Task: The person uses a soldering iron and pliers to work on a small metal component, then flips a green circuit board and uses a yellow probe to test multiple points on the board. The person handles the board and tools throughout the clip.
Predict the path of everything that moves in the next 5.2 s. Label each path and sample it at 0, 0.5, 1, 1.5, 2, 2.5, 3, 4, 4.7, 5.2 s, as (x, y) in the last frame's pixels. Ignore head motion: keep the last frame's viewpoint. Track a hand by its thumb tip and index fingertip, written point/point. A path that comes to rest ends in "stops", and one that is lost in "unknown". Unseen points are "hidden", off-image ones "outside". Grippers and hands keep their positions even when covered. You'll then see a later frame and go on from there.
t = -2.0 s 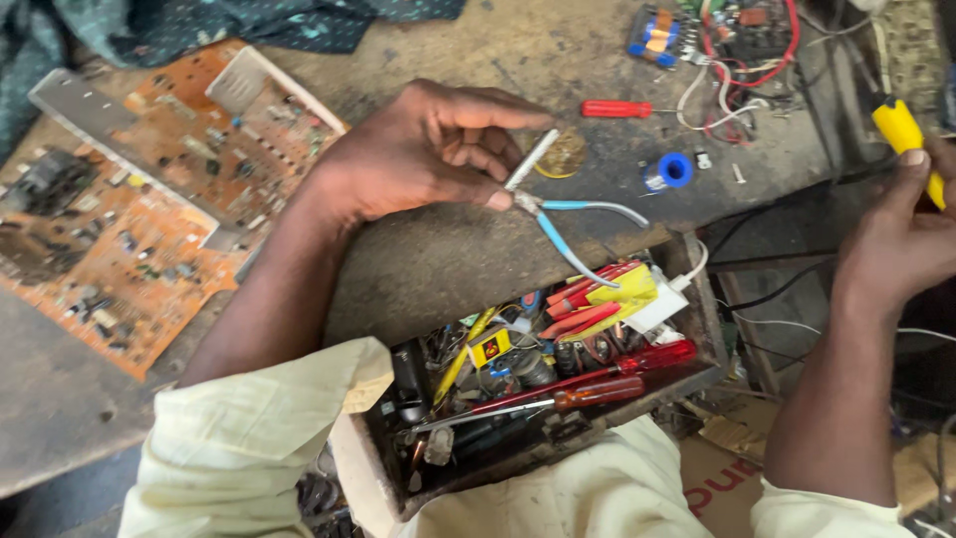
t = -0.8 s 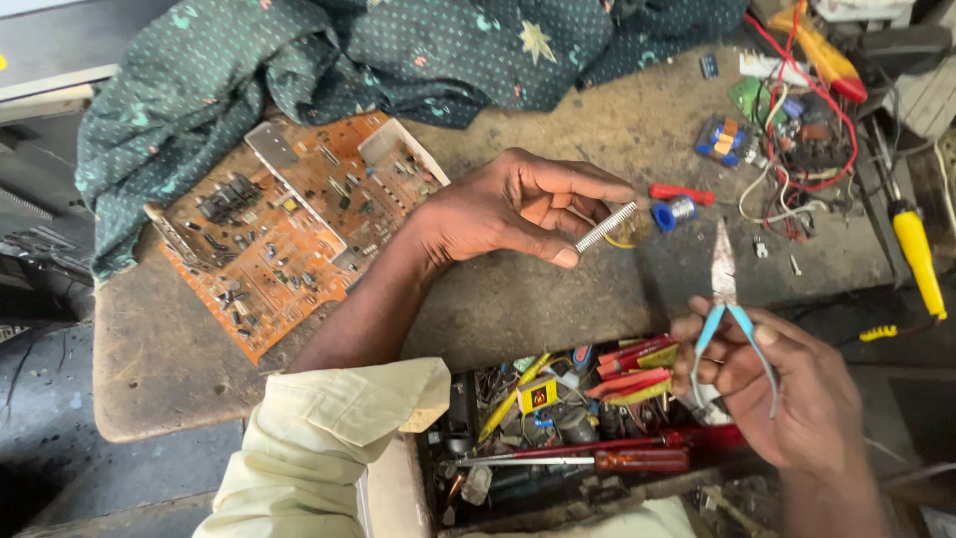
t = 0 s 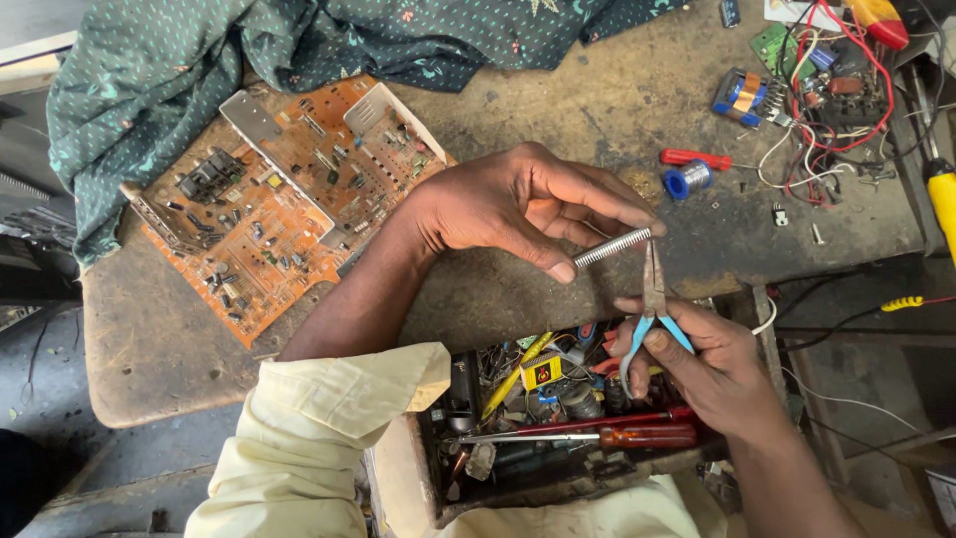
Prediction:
blue-handled needle-nose pliers: (654, 314) (653, 312) (654, 312) (655, 312) (655, 312) (656, 315) (658, 318) (720, 318) (711, 246) (762, 254)
left hand: (566, 288)/(645, 219) (565, 289)/(637, 225) (567, 289)/(646, 223) (567, 289)/(645, 223) (568, 290)/(645, 224) (566, 292)/(643, 226) (562, 296)/(640, 238) (568, 292)/(645, 231) (570, 281)/(645, 221) (569, 275)/(650, 184)
right hand: (654, 334)/(625, 305) (654, 333)/(624, 304) (654, 332)/(626, 301) (654, 333)/(626, 305) (654, 332)/(626, 301) (652, 330)/(624, 305) (655, 331)/(623, 310) (704, 331)/(692, 306) (699, 243)/(722, 203) (627, 236)/(623, 220)

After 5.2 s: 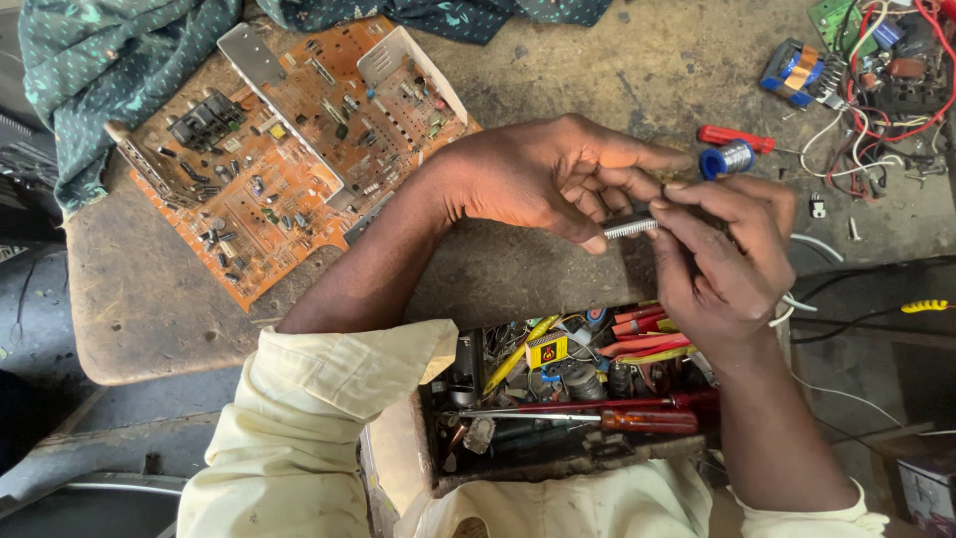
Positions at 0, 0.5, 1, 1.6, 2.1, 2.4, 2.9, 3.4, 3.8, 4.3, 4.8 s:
black IC chip with metal pins: (630, 227) (636, 209) (637, 208) (646, 198) (669, 186) (667, 181) stops
left hand: (591, 256)/(689, 164) (597, 233)/(647, 196) (600, 230)/(647, 192) (613, 220)/(652, 188) (632, 201)/(657, 164) (621, 187)/(656, 150) (625, 191)/(663, 154) (626, 196)/(663, 150) stops
right hand: (655, 219)/(657, 201) (672, 202)/(676, 192) (670, 200)/(676, 190) (677, 199)/(686, 185) (695, 195)/(714, 182) (676, 203)/(708, 181) (674, 204)/(707, 178) (671, 207)/(707, 181) (669, 204)/(704, 179) (663, 208)/(703, 179) (659, 208)/(700, 176)

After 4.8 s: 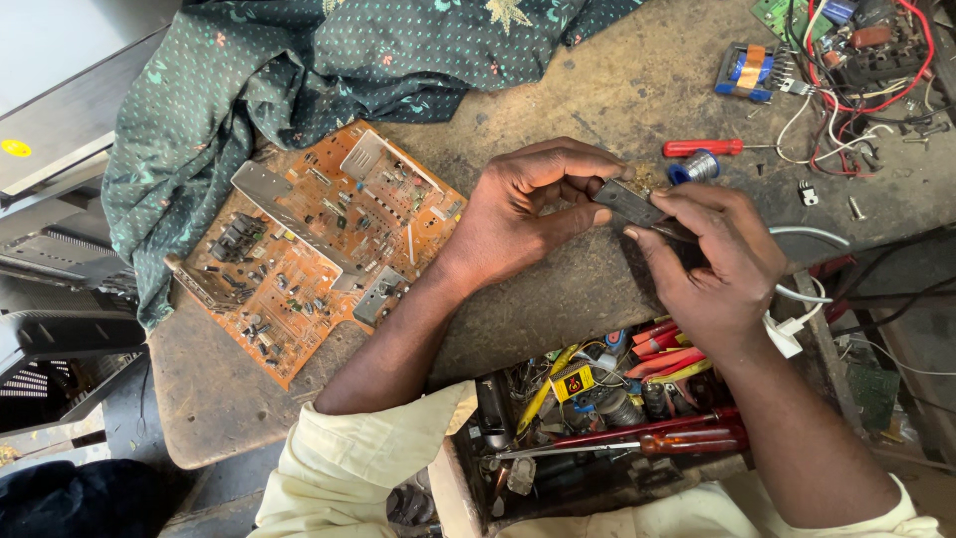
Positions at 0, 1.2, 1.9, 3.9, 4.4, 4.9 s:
black IC chip with metal pins: (629, 205) (615, 203) (637, 197) (636, 113) (629, 126) (579, 264)
left hand: (604, 221)/(621, 174) (623, 228)/(628, 134) (619, 179)/(624, 146) (382, 274)/(330, 261) stops
right hand: (637, 229)/(662, 195) (623, 232)/(647, 200) (652, 213)/(668, 185) (651, 110)/(669, 79) (670, 130)/(645, 115) (636, 251)/(595, 228)

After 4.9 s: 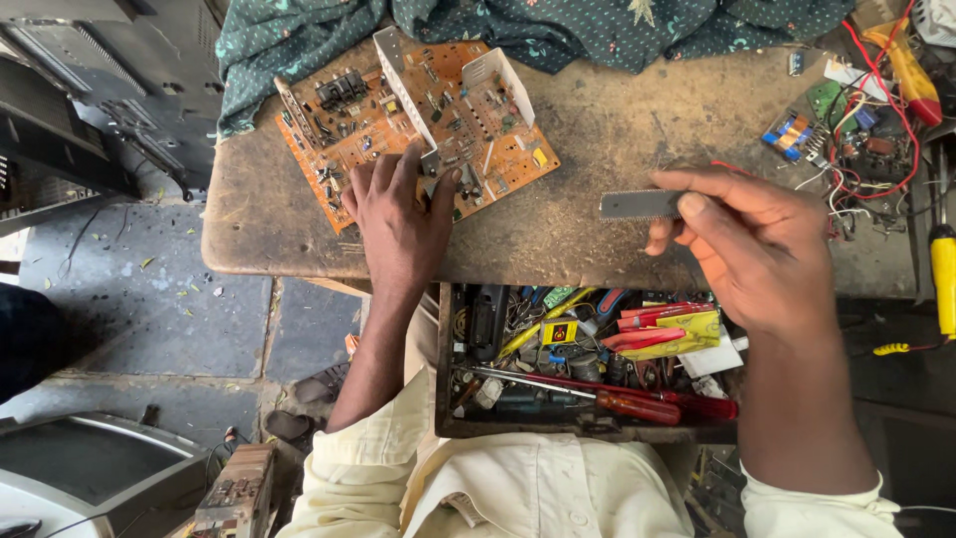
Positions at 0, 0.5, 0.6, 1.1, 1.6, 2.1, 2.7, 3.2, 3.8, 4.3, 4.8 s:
black IC chip with metal pins: (642, 205) (631, 203) (624, 200) (645, 190) (645, 205) (636, 193) (586, 243) (649, 232) (693, 204) (694, 187) (684, 139)
right hand: (692, 207)/(668, 180) (675, 209)/(658, 184) (660, 211)/(652, 191) (681, 220)/(691, 192) (684, 229)/(693, 203) (667, 226)/(677, 193) (593, 278)/(592, 208) (596, 254)/(709, 227) (626, 229)/(762, 213) (627, 214)/(759, 194) (654, 150)/(710, 129)

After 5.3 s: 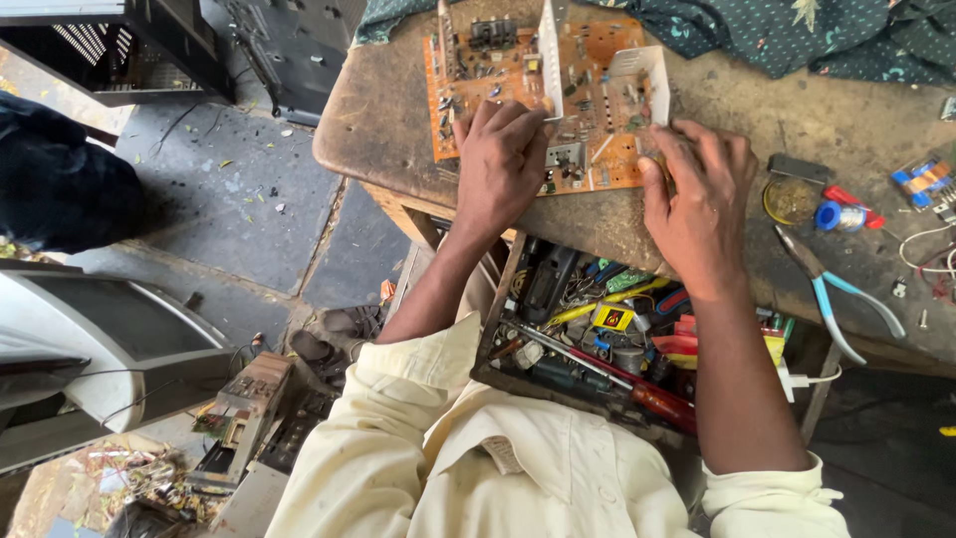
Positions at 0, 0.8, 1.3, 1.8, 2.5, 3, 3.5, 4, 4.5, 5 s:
orange and green circuit board: (545, 102) (572, 120) (572, 120) (585, 123) (686, 99) (603, 187) (609, 225) (606, 213) (582, 263) (557, 336)
left hand: (547, 126)/(547, 117) (594, 226)/(592, 169) (588, 220)/(590, 176) (613, 149)/(588, 123) (606, 131)/(623, 151) (558, 213)/(581, 205) (478, 242)/(489, 216) (486, 145)/(489, 153) (484, 223)/(464, 228) (465, 332)/(455, 331)
right hand: (648, 165)/(657, 139) (681, 174)/(694, 158) (681, 168)/(699, 143) (697, 166)/(720, 130) (654, 288)/(824, 220) (662, 277)/(671, 241) (665, 288)/(671, 255) (698, 284)/(741, 247) (685, 325)/(734, 286) (634, 381)/(668, 343)

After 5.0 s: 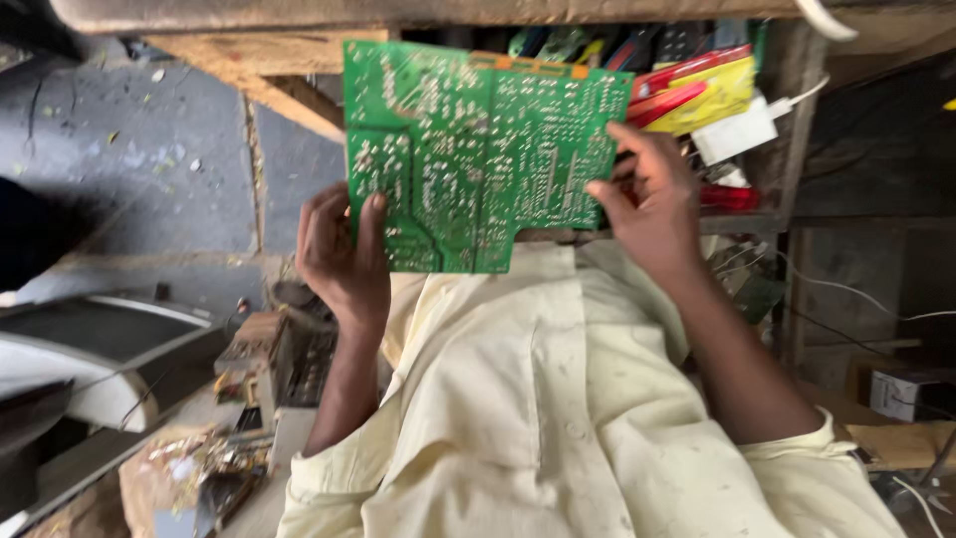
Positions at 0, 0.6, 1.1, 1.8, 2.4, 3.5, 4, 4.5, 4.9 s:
orange and green circuit board: (481, 155) (482, 138) (476, 146) (479, 158) (455, 62) (450, 111) (500, 168) (515, 148) (516, 151)
yellow toothbrush: hidden hidden hidden hidden hidden (547, 204) (784, 181) (739, 164) (702, 175)
left hand: (372, 189)/(360, 191) (366, 161)/(366, 171) (395, 211)/(305, 159) (418, 245)/(389, 202) (357, 153)/(264, 111) (380, 230)/(323, 196) (437, 261)/(412, 230) (449, 247)/(428, 210) (478, 279)/(421, 216)
right hand: (590, 182)/(614, 118) (612, 166)/(642, 109) (741, 176)/(754, 152) (622, 196)/(625, 154) (651, 132)/(663, 108) (578, 193)/(552, 173) (817, 225)/(836, 228) (777, 205)/(799, 213) (748, 207)/(770, 221)

